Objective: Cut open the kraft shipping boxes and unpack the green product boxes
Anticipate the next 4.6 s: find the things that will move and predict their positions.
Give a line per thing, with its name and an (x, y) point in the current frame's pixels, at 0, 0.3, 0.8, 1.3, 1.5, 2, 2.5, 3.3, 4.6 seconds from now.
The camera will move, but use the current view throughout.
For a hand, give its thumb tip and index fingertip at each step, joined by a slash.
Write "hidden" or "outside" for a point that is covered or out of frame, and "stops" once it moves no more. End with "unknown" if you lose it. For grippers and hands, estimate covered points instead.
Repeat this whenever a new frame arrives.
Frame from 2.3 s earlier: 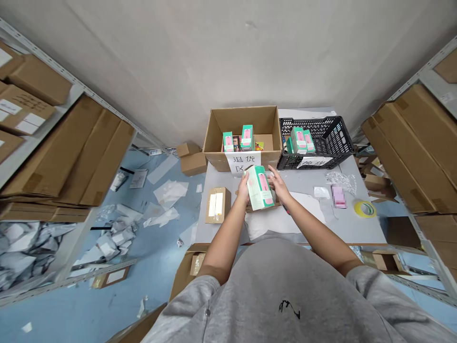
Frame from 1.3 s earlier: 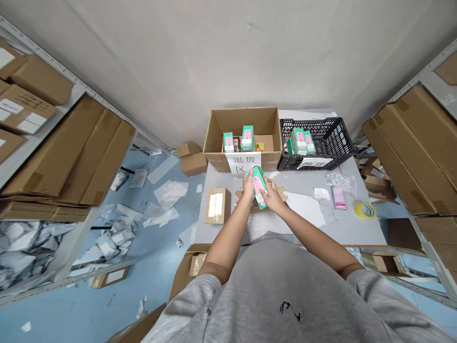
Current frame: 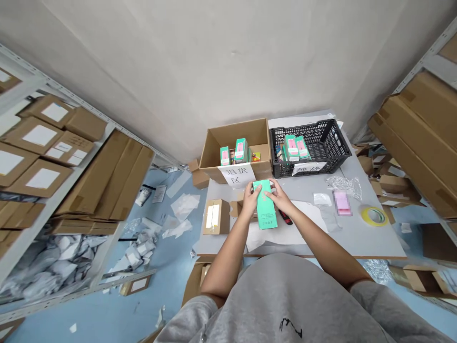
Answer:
green product box: (265, 204) (276, 202) (296, 171) (302, 138) (295, 145) (297, 146) stops
open kraft shipping box: (238, 208) (238, 208) (238, 208) (238, 208) (238, 208) (238, 208) (259, 190) (238, 224) hidden
left hand: (260, 184)/(257, 184) (274, 192)/(269, 184) (295, 166)/(290, 158) (302, 138)/(298, 136) (295, 144)/(291, 137) (294, 148)/(290, 141) (247, 208)/(242, 199) (246, 220)/(246, 218) (225, 226)/(212, 211)
right hand: (263, 192)/(265, 180) (277, 186)/(278, 178) (298, 158)/(303, 148) (302, 134)/(302, 130) (295, 144)/(295, 140) (304, 144)/(303, 141) (273, 204)/(270, 200) (279, 220)/(281, 218) (237, 208)/(233, 197)

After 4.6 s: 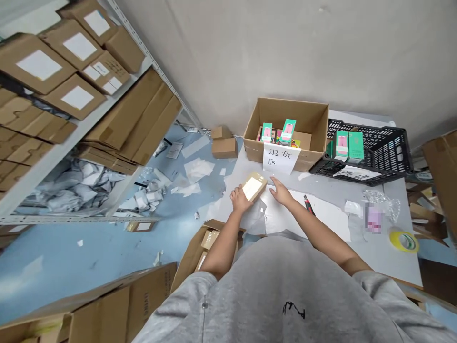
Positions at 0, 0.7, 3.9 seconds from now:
taped kraft shipping box with white label: (253, 188) (287, 195) hidden
red and black utility knife: (308, 205) (309, 206) (332, 209)
left hand: (251, 202)/(242, 184) (281, 199)/(270, 184) unknown
right hand: (271, 189)/(268, 177) (311, 208)/(313, 203) (329, 212)/(326, 203)

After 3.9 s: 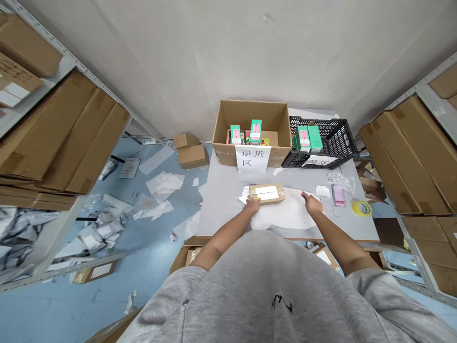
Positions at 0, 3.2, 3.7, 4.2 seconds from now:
red and black utility knife: (306, 196) (296, 203) stops
right hand: (304, 200)/(300, 192) (279, 200)/(278, 192) (275, 200)/(279, 192) (259, 196)/(268, 187)

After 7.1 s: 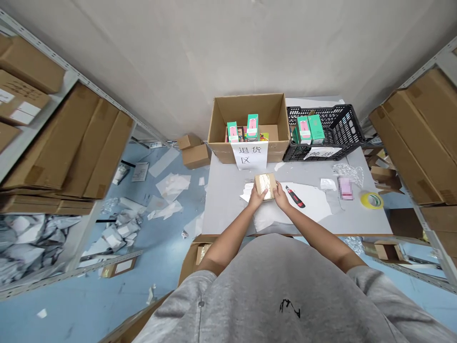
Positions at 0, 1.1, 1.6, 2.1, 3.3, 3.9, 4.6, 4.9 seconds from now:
red and black utility knife: (296, 197) (296, 197) (296, 197) (296, 197) (292, 199) (286, 201) (292, 197) (290, 188)
left hand: (269, 191)/(259, 179) (265, 195)/(261, 182) (266, 191)/(263, 182) (267, 205)/(269, 185) (275, 189)/(276, 181) (277, 189)/(277, 181) (278, 190)/(279, 182) (283, 202)/(278, 190)
right hand: (272, 186)/(274, 179) (272, 194)/(282, 187) (276, 193)/(282, 192) (277, 195)/(279, 189) (288, 191)/(289, 195) (282, 193)/(284, 195) (286, 189)/(288, 192) (279, 186)/(284, 185)

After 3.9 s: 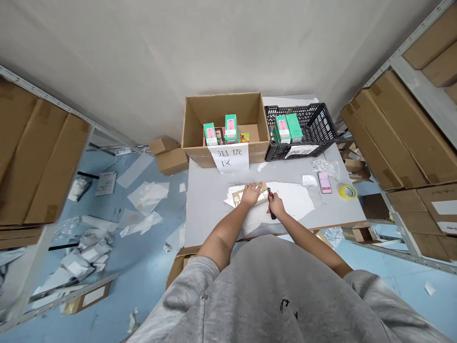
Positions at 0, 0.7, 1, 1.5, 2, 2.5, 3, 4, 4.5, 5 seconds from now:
red and black utility knife: (271, 203) (276, 198) (274, 189) (279, 200) (278, 199) (279, 205) (280, 198) (277, 196) stops
left hand: (262, 191)/(261, 182) (262, 192)/(263, 183) (268, 203)/(263, 192) (269, 200)/(262, 192) (269, 199)/(263, 193) (268, 197)/(261, 192) (268, 198)/(262, 192) (269, 199)/(263, 193) (259, 187)/(244, 178) (245, 192)/(238, 186)
right hand: (267, 194)/(269, 196) (270, 190)/(273, 192) (264, 187)/(268, 186) (273, 196)/(270, 189) (272, 196)/(270, 191) (274, 198)/(271, 192) (272, 193)/(268, 188) (271, 195)/(268, 191) stops

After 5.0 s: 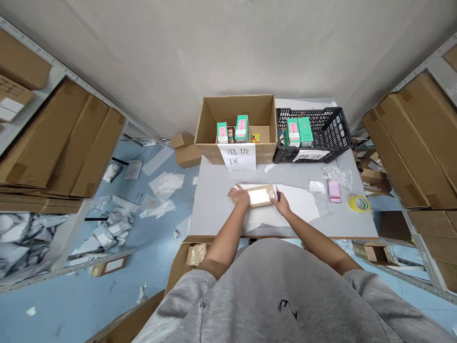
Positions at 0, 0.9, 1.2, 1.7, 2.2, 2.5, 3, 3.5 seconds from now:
red and black utility knife: (278, 195) (278, 197) (277, 197) (276, 197) (275, 199) (273, 199) (272, 198) (268, 204)
left hand: (250, 191)/(244, 184) (262, 192)/(259, 181) (263, 192)/(262, 180) (265, 189)/(265, 180) stops

